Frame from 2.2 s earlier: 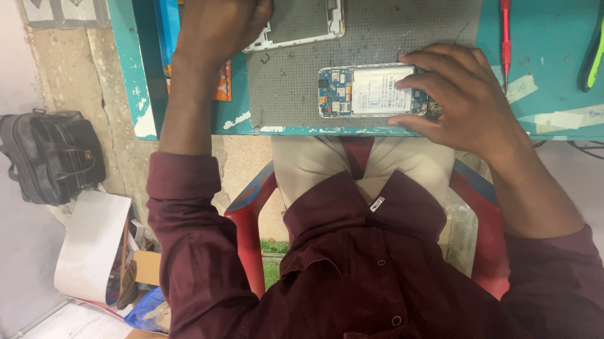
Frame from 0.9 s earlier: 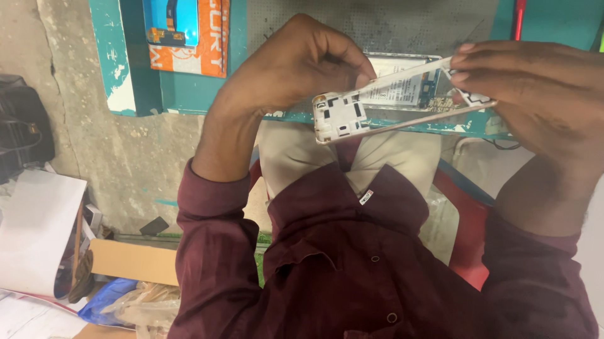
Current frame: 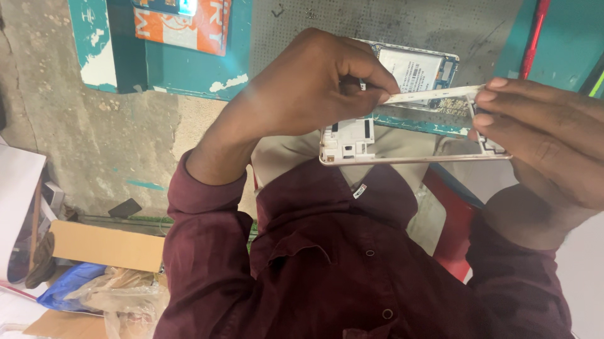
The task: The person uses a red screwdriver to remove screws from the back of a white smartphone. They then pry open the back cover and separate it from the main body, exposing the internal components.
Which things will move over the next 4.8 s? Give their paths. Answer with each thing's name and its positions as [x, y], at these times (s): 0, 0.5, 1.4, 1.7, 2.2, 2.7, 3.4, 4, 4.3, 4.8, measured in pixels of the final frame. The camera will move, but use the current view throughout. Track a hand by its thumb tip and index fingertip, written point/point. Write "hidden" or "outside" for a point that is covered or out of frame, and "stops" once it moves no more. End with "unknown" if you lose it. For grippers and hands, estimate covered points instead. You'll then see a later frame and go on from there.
white phone housing frame: [417, 126] [414, 130] [416, 138] [416, 138] [413, 140] [431, 133] [428, 67] [396, 124] [398, 152] [397, 167]
left hand: [378, 98]/[396, 90] [383, 100]/[398, 94] [357, 113]/[375, 98] [356, 109]/[371, 98] [357, 113]/[372, 100] [354, 83]/[370, 85] [424, 144]/[374, 7] [371, 223]/[374, 52] [340, 254]/[404, 83] [334, 260]/[443, 101]
right hand: [474, 119]/[485, 113] [472, 126]/[480, 121] [484, 135]/[485, 128] [473, 133]/[481, 128] [476, 142]/[481, 132] [505, 135]/[515, 125] [439, 125]/[465, 115] [451, 152]/[476, 141] [439, 115]/[453, 115] [429, 123]/[438, 128]

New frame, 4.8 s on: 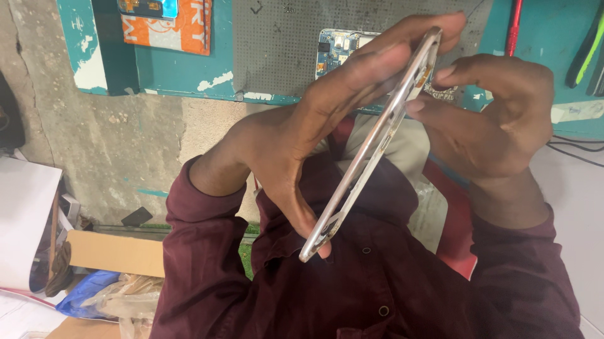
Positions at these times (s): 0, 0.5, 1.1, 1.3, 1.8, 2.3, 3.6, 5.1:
white phone housing frame: [373, 146] [375, 150] [383, 152] [380, 154] [391, 161] [394, 164] [401, 165] [402, 164]
left hand: [314, 246]/[396, 60] [320, 255]/[413, 57] [321, 255]/[417, 64] [318, 254]/[421, 71] [324, 256]/[430, 99] [323, 259]/[435, 104] [323, 264]/[456, 115] [329, 261]/[451, 122]
right hand: [409, 102]/[416, 104] [407, 107]/[414, 112] [412, 113]/[415, 125] [417, 113]/[411, 131] [416, 122]/[414, 135] [407, 135]/[435, 121] [403, 155]/[415, 133] [412, 138]/[435, 136]

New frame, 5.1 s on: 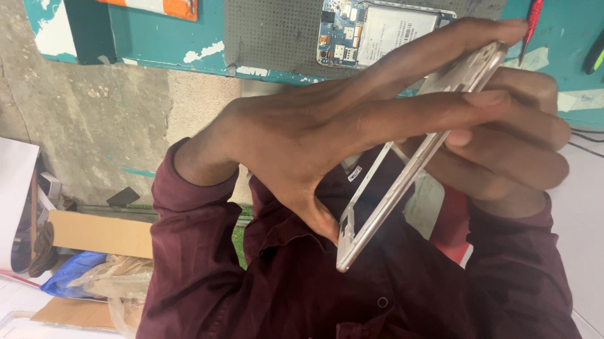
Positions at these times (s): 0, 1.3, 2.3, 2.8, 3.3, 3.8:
white phone housing frame: [411, 151] [363, 153] [438, 3] [409, 4] [416, 26] [415, 25]
left hand: [327, 255]/[476, 106] [253, 245]/[444, 117] outside [381, 94]/[414, 64] [393, 96]/[425, 81] [380, 81]/[415, 72]
right hand: [419, 122]/[447, 121] [419, 108]/[440, 113] [473, 63]/[509, 65] [434, 72]/[452, 79] [430, 88]/[451, 100] [426, 87]/[439, 101]

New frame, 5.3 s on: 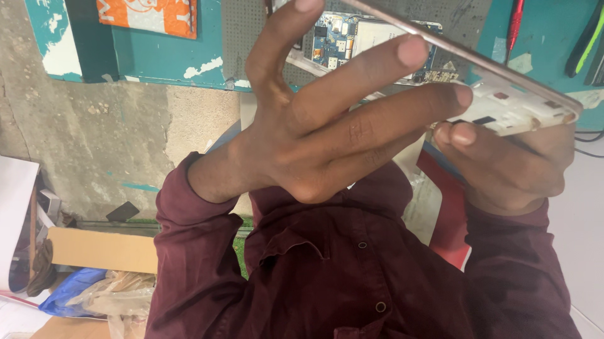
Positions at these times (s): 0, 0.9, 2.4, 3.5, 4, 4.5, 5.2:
white phone housing frame: [425, 64] [412, 86] [439, 50] outside outside outside outside
left hand: [391, 115]/[422, 109] [484, 130]/[455, 94] [350, 102]/outside [338, 35]/outside [340, 35]/outside [341, 31]/outside [342, 42]/outside
right hand: [432, 122]/[450, 129] [437, 133]/[462, 145] [477, 90]/[509, 95] [424, 3]/outside [427, 1]/outside [429, 4]/outside [427, 0]/outside

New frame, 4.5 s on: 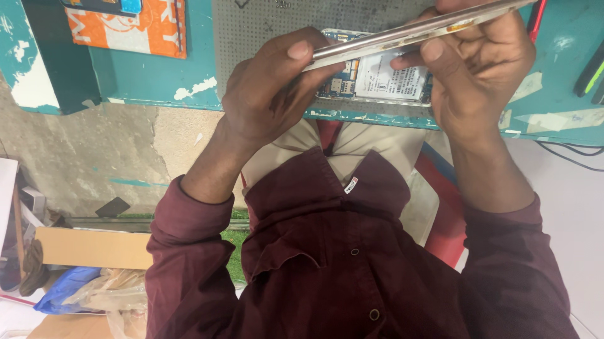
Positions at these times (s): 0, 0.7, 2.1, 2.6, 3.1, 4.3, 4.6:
white phone housing frame: [413, 34] [425, 38] [403, 36] [404, 37] [403, 39] [396, 32] [400, 37]
left hand: [340, 67]/[314, 34] [340, 76]/[328, 52] [336, 83]/[288, 38] [339, 81]/[299, 28] [341, 80]/[304, 36] [339, 75]/[301, 24] [339, 82]/[308, 33]
right hand: [431, 38]/[446, 7] [429, 32]/[438, 8] [436, 63]/[425, 57] [436, 64]/[432, 55] [438, 66]/[429, 57] [454, 56]/[458, 38] [447, 60]/[453, 40]

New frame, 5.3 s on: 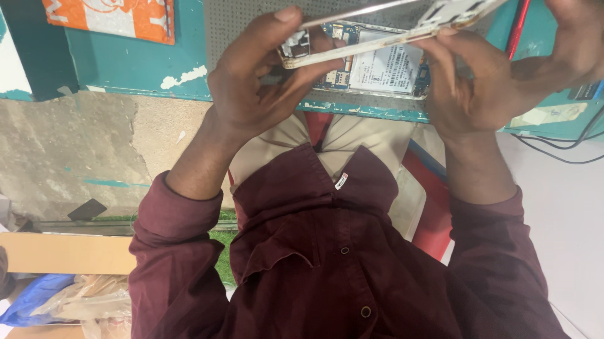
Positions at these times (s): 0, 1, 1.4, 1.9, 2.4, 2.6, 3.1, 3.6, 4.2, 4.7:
white phone housing frame: [389, 23] [377, 13] [380, 16] [401, 41] [398, 40] [399, 38] [396, 31] [398, 36] [392, 46] [395, 45]
left hand: [333, 63]/outside [327, 56]/outside [328, 57]/[292, 1] [338, 78]/[324, 25] [340, 77]/[322, 26] [337, 74]/[317, 23] [336, 70]/[302, 16] [337, 71]/[304, 22] [343, 82]/[329, 40] [341, 83]/[326, 40]
right hand: [438, 52]/[454, 31] [476, 39]/[479, 32] [465, 42]/[478, 36] [424, 65]/[440, 63] [422, 59]/[432, 63] [425, 61]/[428, 62] [441, 52]/[433, 56] [428, 56]/[417, 57] [439, 57]/[419, 56] [424, 61]/[415, 70]

